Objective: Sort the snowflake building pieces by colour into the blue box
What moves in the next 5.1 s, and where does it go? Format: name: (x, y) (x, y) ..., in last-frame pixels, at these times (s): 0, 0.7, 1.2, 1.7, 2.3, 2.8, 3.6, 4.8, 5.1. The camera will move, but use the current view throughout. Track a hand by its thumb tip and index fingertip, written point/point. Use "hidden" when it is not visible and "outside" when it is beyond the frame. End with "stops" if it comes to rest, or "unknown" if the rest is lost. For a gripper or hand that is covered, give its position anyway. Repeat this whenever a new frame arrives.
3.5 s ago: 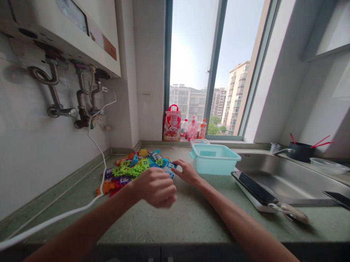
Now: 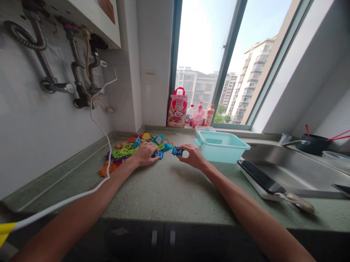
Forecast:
stack of blue snowflake pieces: (178, 151) (170, 162) (208, 131) (212, 140) hidden hidden hidden hidden hidden
bunch of blue snowflake pieces: hidden hidden hidden hidden hidden (170, 159) (176, 160) (178, 166) (173, 165)
left hand: (160, 157)/(157, 155) (152, 158)/(151, 151) (153, 158)/(149, 153) (154, 158)/(150, 154) (153, 158)/(153, 156) (162, 159)/(166, 157) (158, 155)/(157, 154) (161, 169)/(159, 162) (161, 167)/(162, 161)
right hand: (179, 156)/(177, 151) (171, 167)/(168, 160) (206, 136)/(208, 131) (208, 140)/(212, 141) (173, 165)/(170, 166) (177, 161)/(175, 160) (174, 164)/(172, 157) (183, 159)/(181, 155) (181, 168)/(176, 163)

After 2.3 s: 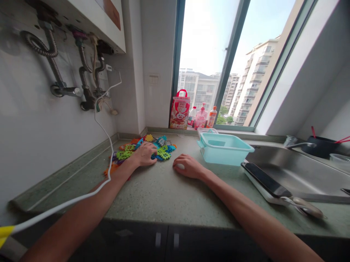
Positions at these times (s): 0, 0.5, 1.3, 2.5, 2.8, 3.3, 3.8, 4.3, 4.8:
bunch of blue snowflake pieces: hidden (174, 161) (179, 161) (181, 168) (177, 167) (177, 166) (174, 162) stops
left hand: (157, 160)/(156, 157) (165, 160)/(170, 158) (162, 157)/(160, 156) (164, 170)/(163, 163) (165, 169)/(166, 163) (165, 168)/(166, 162) (166, 169)/(168, 163) (170, 164)/(171, 151) (176, 168)/(176, 157)
right hand: (176, 167)/(173, 167) (180, 163)/(178, 162) (178, 166)/(176, 158) (186, 160)/(185, 157) (185, 170)/(180, 165) (188, 171)/(182, 165) (178, 165)/(177, 159) (179, 159)/(179, 155) (178, 162)/(177, 159)

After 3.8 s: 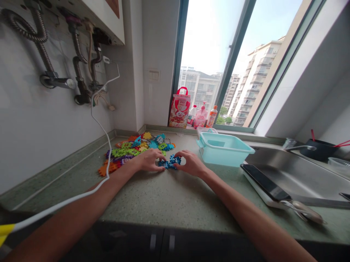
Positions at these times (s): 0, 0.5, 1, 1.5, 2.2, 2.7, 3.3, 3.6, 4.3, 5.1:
bunch of blue snowflake pieces: (172, 162) (174, 164) (174, 162) (175, 163) (218, 137) hidden hidden hidden hidden hidden
blue snowflake piece: hidden hidden hidden hidden hidden hidden (174, 162) (175, 165) (219, 128) hidden
left hand: (164, 168)/(166, 162) (167, 164)/(169, 150) (174, 168)/(174, 156) (166, 159)/(170, 150) (169, 154)/(166, 146) (169, 153)/(163, 149) (176, 163)/(177, 161) (168, 156)/(173, 154) (148, 163)/(143, 157) (151, 143)/(146, 144)
right hand: (176, 164)/(175, 158) (177, 158)/(177, 154) (176, 162)/(175, 158) (177, 169)/(174, 162) (216, 140)/(219, 138) (215, 139)/(219, 138) (180, 163)/(175, 158) (176, 169)/(172, 164) (217, 133)/(220, 127) (190, 146)/(189, 144)

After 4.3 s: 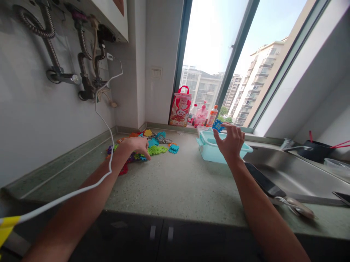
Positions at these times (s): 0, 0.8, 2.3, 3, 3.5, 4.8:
stack of teal square pieces: (173, 149) (173, 149) (173, 149) (176, 154) (180, 157) (171, 162)
left hand: (149, 159)/(143, 153) (152, 140)/(147, 141) (165, 149)/(165, 145) (158, 140)/(155, 138) (138, 132)/(139, 130) (171, 158)/(170, 161)
right hand: (216, 131)/(220, 125) (190, 144)/(189, 141) (182, 151)/(179, 142) (177, 159)/(177, 156) (181, 160)/(179, 157) (177, 167)/(178, 167)

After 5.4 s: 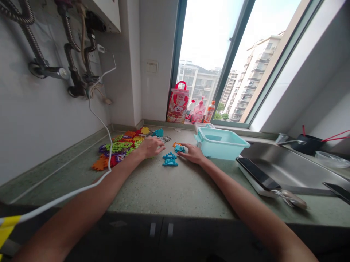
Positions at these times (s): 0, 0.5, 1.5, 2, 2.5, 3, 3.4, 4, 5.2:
teal round snowflake piece: (179, 148) (177, 142) (178, 142) (182, 140) (184, 138) (182, 141) (182, 139) (172, 150) (169, 156)
teal round snowflake piece: hidden hidden (173, 147) (195, 164) (202, 176) (210, 187) (175, 142) (170, 151) hidden
left hand: (165, 148)/(164, 148) (170, 144)/(169, 142) (176, 150)/(172, 146) (175, 149)/(171, 152) (198, 205)/(204, 182) (197, 188)/(202, 187) (173, 141)/(172, 140) (170, 151)/(170, 147) (163, 155)/(164, 154)
right hand: (178, 152)/(180, 146) (179, 149)/(179, 143) (182, 142)/(182, 140) (185, 140)/(186, 140) (188, 139)/(188, 138) (185, 142)/(186, 140) (185, 141)/(186, 140) (175, 152)/(176, 149) (173, 156)/(173, 154)

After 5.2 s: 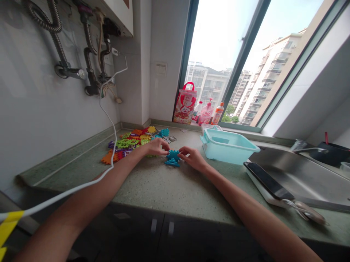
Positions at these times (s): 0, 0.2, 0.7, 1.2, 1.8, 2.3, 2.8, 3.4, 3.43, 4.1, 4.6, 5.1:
teal round snowflake piece: hidden hidden hidden hidden (158, 140) (158, 135) (185, 142) (176, 155) (175, 155) hidden hidden hidden
teal round snowflake piece: hidden hidden hidden hidden hidden hidden hidden (161, 140) (161, 140) (171, 136) (180, 139) (181, 142)
left hand: (168, 154)/(169, 153) (167, 155)/(168, 155) (171, 163)/(172, 157) (173, 165)/(176, 157) (159, 141)/(160, 137) (158, 137)/(158, 137) (183, 141)/(180, 143) (159, 142)/(161, 140) (159, 143)/(160, 140) (170, 136)/(169, 136) (179, 137)/(176, 137) (167, 129)/(167, 130)
right hand: (178, 155)/(178, 154) (178, 155)/(178, 154) (178, 155)/(178, 153) (177, 155)/(178, 153) (182, 151)/(181, 152) (184, 149)/(182, 149) (181, 148)/(183, 138) (174, 159)/(177, 154) (174, 160)/(177, 155) (177, 151)/(180, 138) (180, 148)/(184, 135) (186, 146)/(184, 146)

